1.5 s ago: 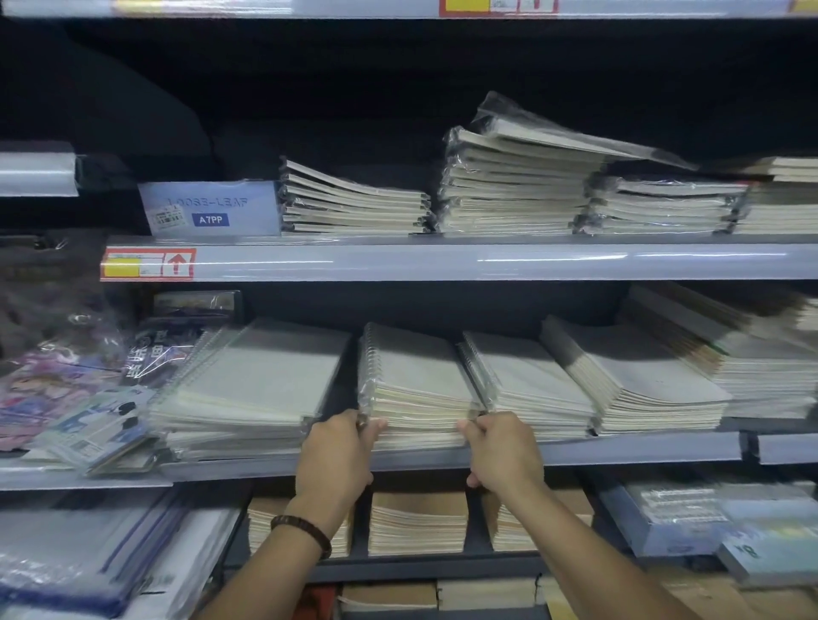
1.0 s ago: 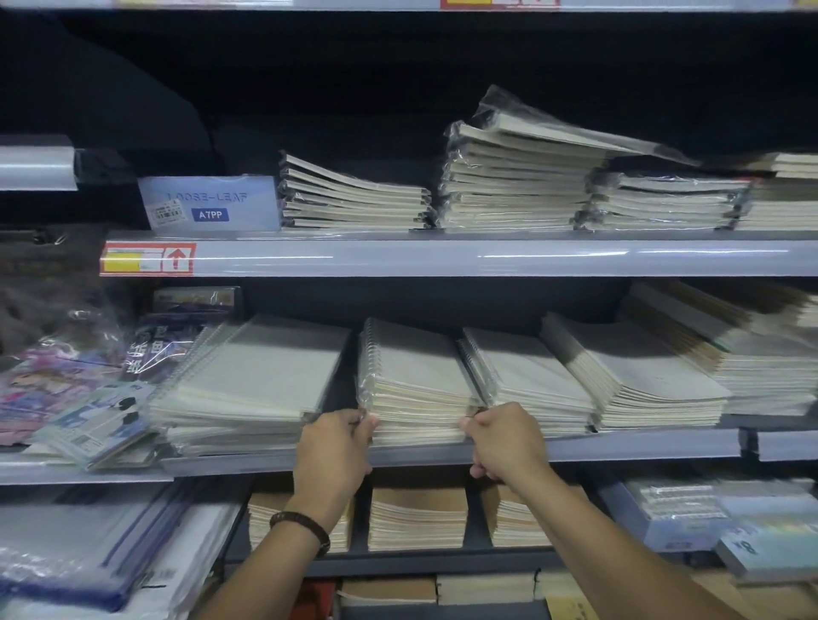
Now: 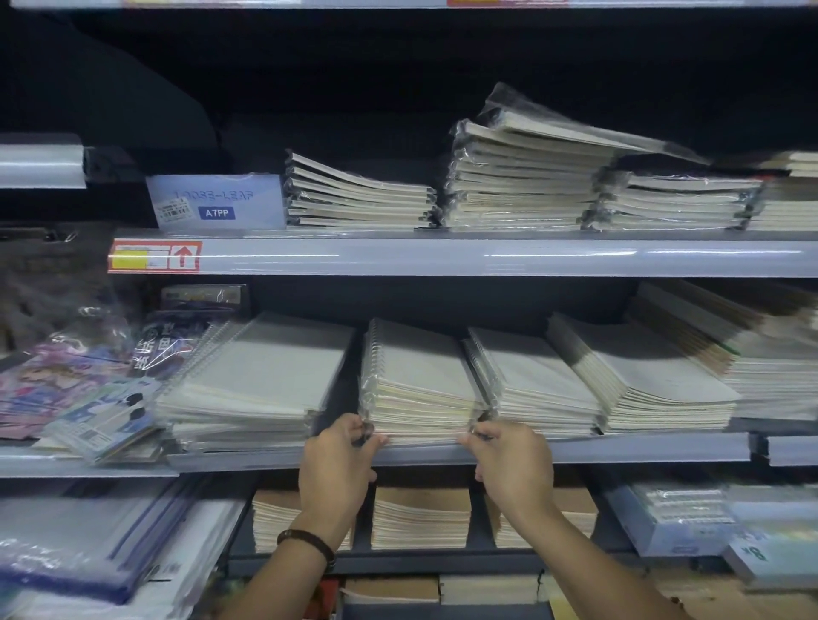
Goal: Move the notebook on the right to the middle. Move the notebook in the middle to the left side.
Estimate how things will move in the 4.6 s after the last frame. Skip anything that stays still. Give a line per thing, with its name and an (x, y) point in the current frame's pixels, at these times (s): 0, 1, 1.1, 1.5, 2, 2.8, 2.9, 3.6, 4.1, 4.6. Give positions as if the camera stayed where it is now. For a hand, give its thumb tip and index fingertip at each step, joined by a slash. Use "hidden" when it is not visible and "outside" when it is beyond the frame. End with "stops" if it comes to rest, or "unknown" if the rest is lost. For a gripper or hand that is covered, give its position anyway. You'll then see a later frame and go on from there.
stack of large plastic-wrapped white notebooks: (256, 382) (256, 382) (256, 382) (256, 382) (256, 382) (259, 378) (256, 379) (247, 380) (238, 381) (240, 382)
left hand: (383, 431)/(367, 420) (369, 330)/(377, 372) (381, 331)/(378, 370) (379, 373)/(367, 369) (327, 357)/(330, 380) (221, 405)/(224, 364) (219, 405)/(219, 370) (204, 412)/(204, 354) (205, 407)/(193, 353) (196, 415)/(192, 355)
right hand: (462, 433)/(464, 442) (479, 352)/(471, 422) (464, 354)/(469, 410) (457, 376)/(464, 412) (439, 410)/(441, 438) (281, 414)/(318, 368) (285, 415)/(314, 371) (285, 426)/(312, 378) (278, 406)/(299, 357) (287, 420)/(300, 375)

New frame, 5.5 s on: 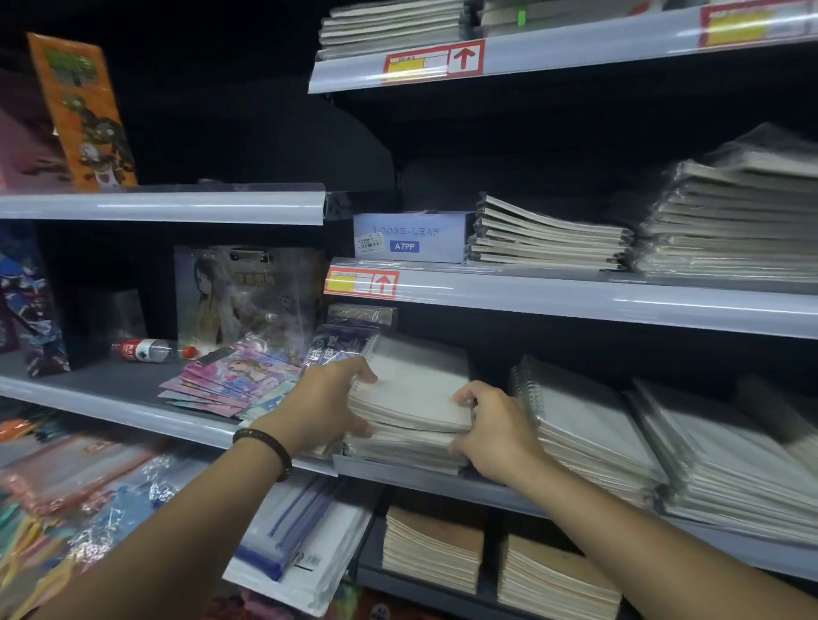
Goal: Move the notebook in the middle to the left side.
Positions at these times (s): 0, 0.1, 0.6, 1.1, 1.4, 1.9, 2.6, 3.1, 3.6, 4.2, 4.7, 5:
left hand: (372, 429)/(371, 379) (373, 431)/(372, 379) (371, 427)/(379, 368) (374, 421)/(373, 369) (366, 441)/(374, 376) (364, 439)/(368, 381) (360, 430)/(373, 373) (362, 426)/(358, 351) (343, 434)/(364, 356) (353, 428)/(370, 360) (352, 429)/(362, 421) (351, 420)/(357, 421)
right hand: (446, 445)/(454, 395) (447, 446)/(455, 402) (442, 443)/(465, 405) (440, 440)/(457, 416) (445, 449)/(456, 393) (475, 437)/(455, 391) (452, 436)/(467, 395) (449, 446)/(469, 422) (449, 462)/(467, 450) (460, 456)/(467, 447) (445, 460)/(461, 444) (440, 442)/(459, 443)

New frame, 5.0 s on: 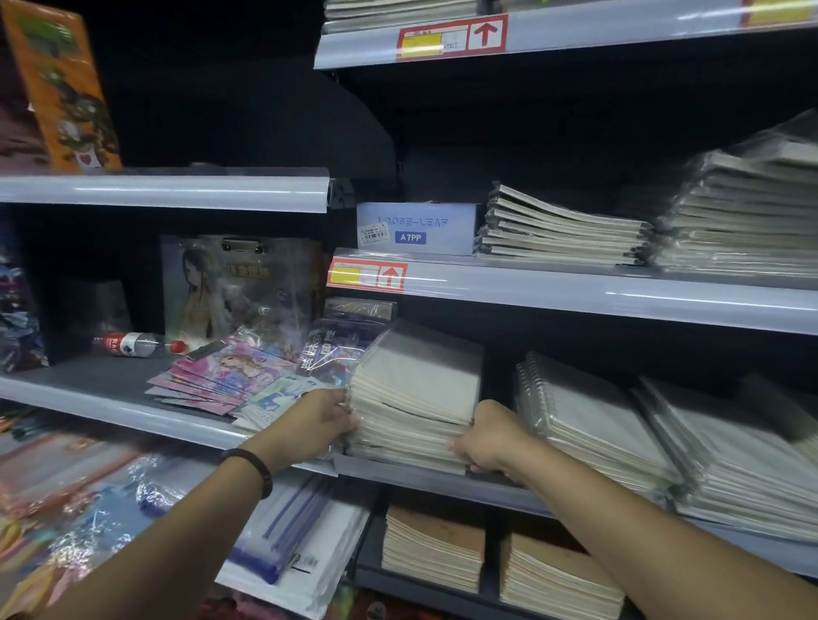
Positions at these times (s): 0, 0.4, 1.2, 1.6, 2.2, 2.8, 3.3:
left hand: (353, 419)/(359, 420) (362, 416)/(352, 428) (382, 349)/(354, 390) (388, 359)/(360, 380) (396, 395)/(357, 382) (383, 357)/(356, 399) (364, 344)/(340, 365)
right hand: (447, 441)/(467, 443) (437, 414)/(449, 422) (458, 368)/(466, 424) (453, 378)/(467, 425) (449, 422)/(473, 417) (452, 364)/(465, 422) (471, 386)/(481, 405)

